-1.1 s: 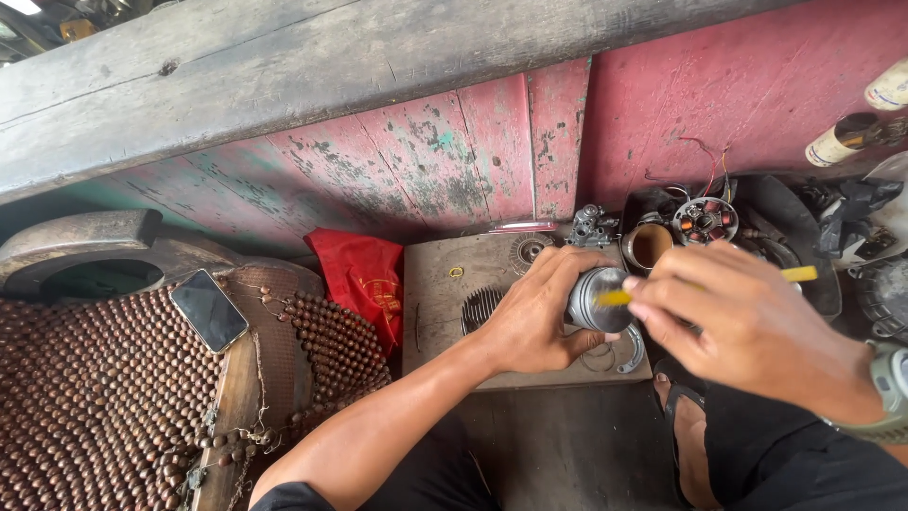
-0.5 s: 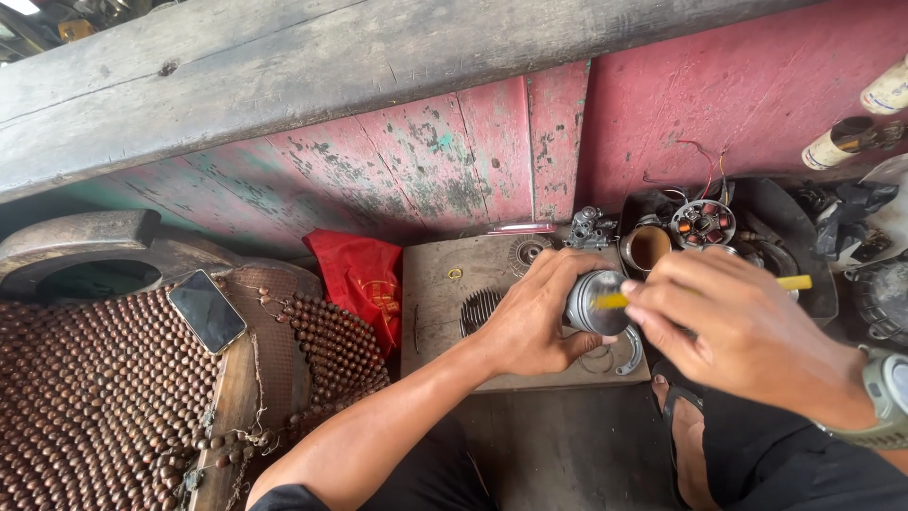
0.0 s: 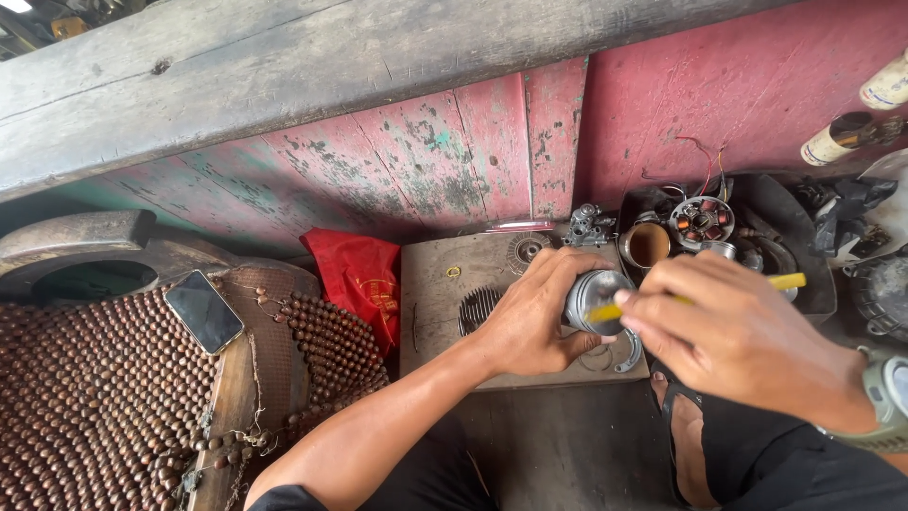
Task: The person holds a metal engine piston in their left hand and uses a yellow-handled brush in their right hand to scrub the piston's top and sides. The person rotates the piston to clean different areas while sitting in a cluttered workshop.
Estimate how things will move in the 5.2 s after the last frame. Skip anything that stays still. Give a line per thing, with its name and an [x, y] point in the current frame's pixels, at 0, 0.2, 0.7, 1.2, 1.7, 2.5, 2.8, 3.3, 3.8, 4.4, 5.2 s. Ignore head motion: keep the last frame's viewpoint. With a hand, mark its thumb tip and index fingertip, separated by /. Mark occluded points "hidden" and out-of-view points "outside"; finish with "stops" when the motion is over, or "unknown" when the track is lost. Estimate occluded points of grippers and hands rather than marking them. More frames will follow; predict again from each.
silver metal engine piston: [599, 301] [597, 299] [597, 301] [593, 296] [586, 287] [583, 284] [585, 284] [572, 275] [574, 278] [573, 278] [556, 270]
yellow-handled brush: [692, 298] [702, 283] [710, 277] [707, 276] [693, 297] [694, 297] [709, 275] [698, 292] [709, 271] [697, 295] [702, 271]
left hand: [606, 339]/[607, 267] [617, 342]/[608, 262] [615, 343]/[605, 265] [613, 335]/[602, 261] [609, 326]/[595, 254] [607, 319]/[590, 249] [612, 326]/[589, 249] [604, 316]/[578, 242] [607, 316]/[580, 245] [596, 312]/[581, 241] [595, 299]/[560, 242]
right hand: [628, 321]/[633, 317] [634, 305]/[635, 300] [641, 293]/[641, 289] [639, 288]/[642, 281] [623, 316]/[630, 311] [625, 314]/[634, 309] [641, 286]/[645, 281] [630, 308]/[640, 305] [641, 282]/[642, 278] [628, 310]/[635, 307] [634, 283]/[645, 283]

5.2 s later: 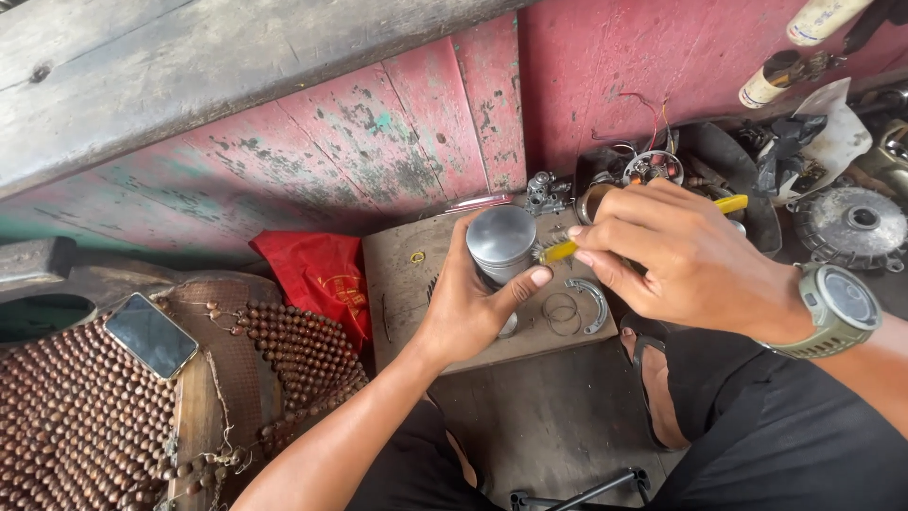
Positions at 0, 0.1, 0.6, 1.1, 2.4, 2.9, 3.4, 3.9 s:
silver metal engine piston: [502, 247] [499, 251] [505, 272] [508, 261] [515, 251] stops
left hand: [543, 272]/[505, 217] [544, 280]/[507, 226] [541, 304]/[516, 249] [541, 293]/[516, 239] [559, 285]/[510, 212] stops
right hand: [579, 251]/[589, 249] [571, 260]/[578, 256] [564, 264]/[571, 256] [570, 250]/[577, 247] [566, 258]/[583, 258] [562, 262]/[583, 263] [575, 243]/[587, 245] [559, 262]/[575, 262]

